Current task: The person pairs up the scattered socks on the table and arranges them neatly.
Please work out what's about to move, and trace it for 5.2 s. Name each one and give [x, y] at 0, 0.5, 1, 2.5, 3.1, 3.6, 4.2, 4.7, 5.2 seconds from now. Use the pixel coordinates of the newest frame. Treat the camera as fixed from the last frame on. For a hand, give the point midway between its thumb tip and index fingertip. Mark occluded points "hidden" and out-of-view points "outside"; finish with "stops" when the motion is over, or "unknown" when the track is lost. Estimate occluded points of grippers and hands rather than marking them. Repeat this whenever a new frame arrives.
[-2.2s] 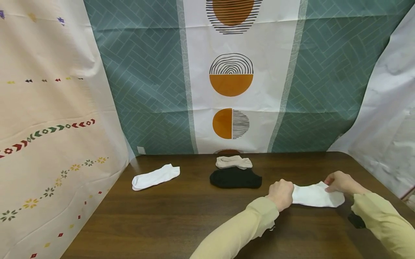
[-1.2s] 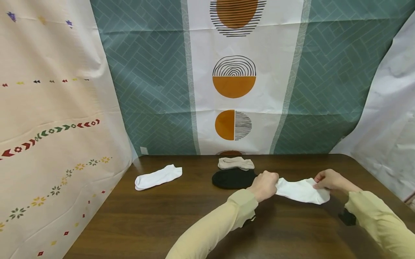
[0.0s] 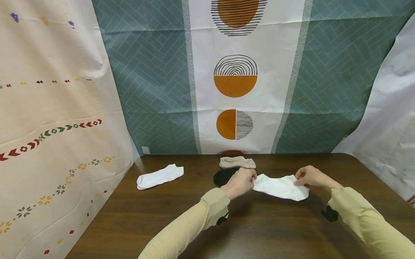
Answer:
white ankle sock: [280, 187] [272, 189] [264, 192] [246, 199] [247, 199] [245, 199] stops
left hand: [252, 181] [243, 181] [235, 185] [219, 198] [221, 196] [220, 196] [218, 195] [206, 185] [190, 180]
right hand: [295, 184] [286, 183] [276, 184] [262, 192] [263, 193] [263, 194] [263, 196] [262, 190] [255, 185]

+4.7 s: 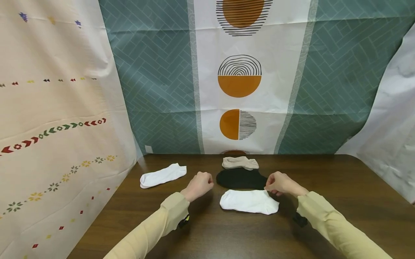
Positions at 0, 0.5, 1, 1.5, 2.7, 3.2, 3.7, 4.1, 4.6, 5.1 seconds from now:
left hand: [209, 185] [193, 179] [179, 178] [170, 176] [145, 179] [146, 180] [150, 183] [151, 185] [153, 183] [148, 177]
right hand: [265, 190] [258, 185] [245, 182] [224, 180] [191, 176] [179, 181] [176, 183] [179, 186] [184, 180] [189, 175]

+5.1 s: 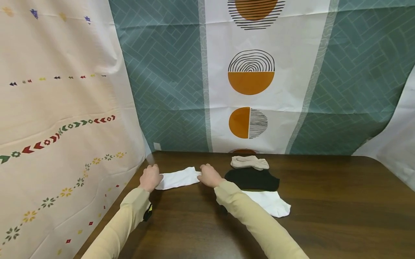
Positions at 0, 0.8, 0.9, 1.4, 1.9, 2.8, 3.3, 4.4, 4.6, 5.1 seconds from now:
white ankle sock: [178, 179] [179, 182] [180, 183] [182, 185] [183, 186] [188, 184] [194, 183] [210, 182] [213, 182] [222, 182]
left hand: [156, 175] [157, 180] [157, 180] [159, 180] [159, 179] [167, 175] [173, 174] [188, 172] [190, 171] [200, 171]
right hand: [198, 174] [200, 179] [199, 179] [201, 181] [200, 180] [205, 178] [212, 176] [226, 176] [229, 175] [239, 175]

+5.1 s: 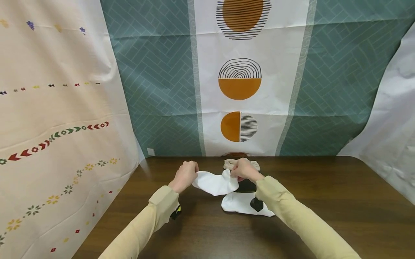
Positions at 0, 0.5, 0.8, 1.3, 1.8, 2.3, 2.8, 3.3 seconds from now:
white ankle sock: [215, 183] [223, 184] [229, 183] [237, 187] [244, 192] [249, 196] [250, 198] [250, 201]
left hand: [194, 173] [199, 174] [204, 175] [213, 179] [219, 184] [222, 187] [222, 189] [222, 192]
right hand: [231, 176] [240, 176] [247, 177] [255, 180] [261, 184] [266, 189] [268, 193] [270, 197]

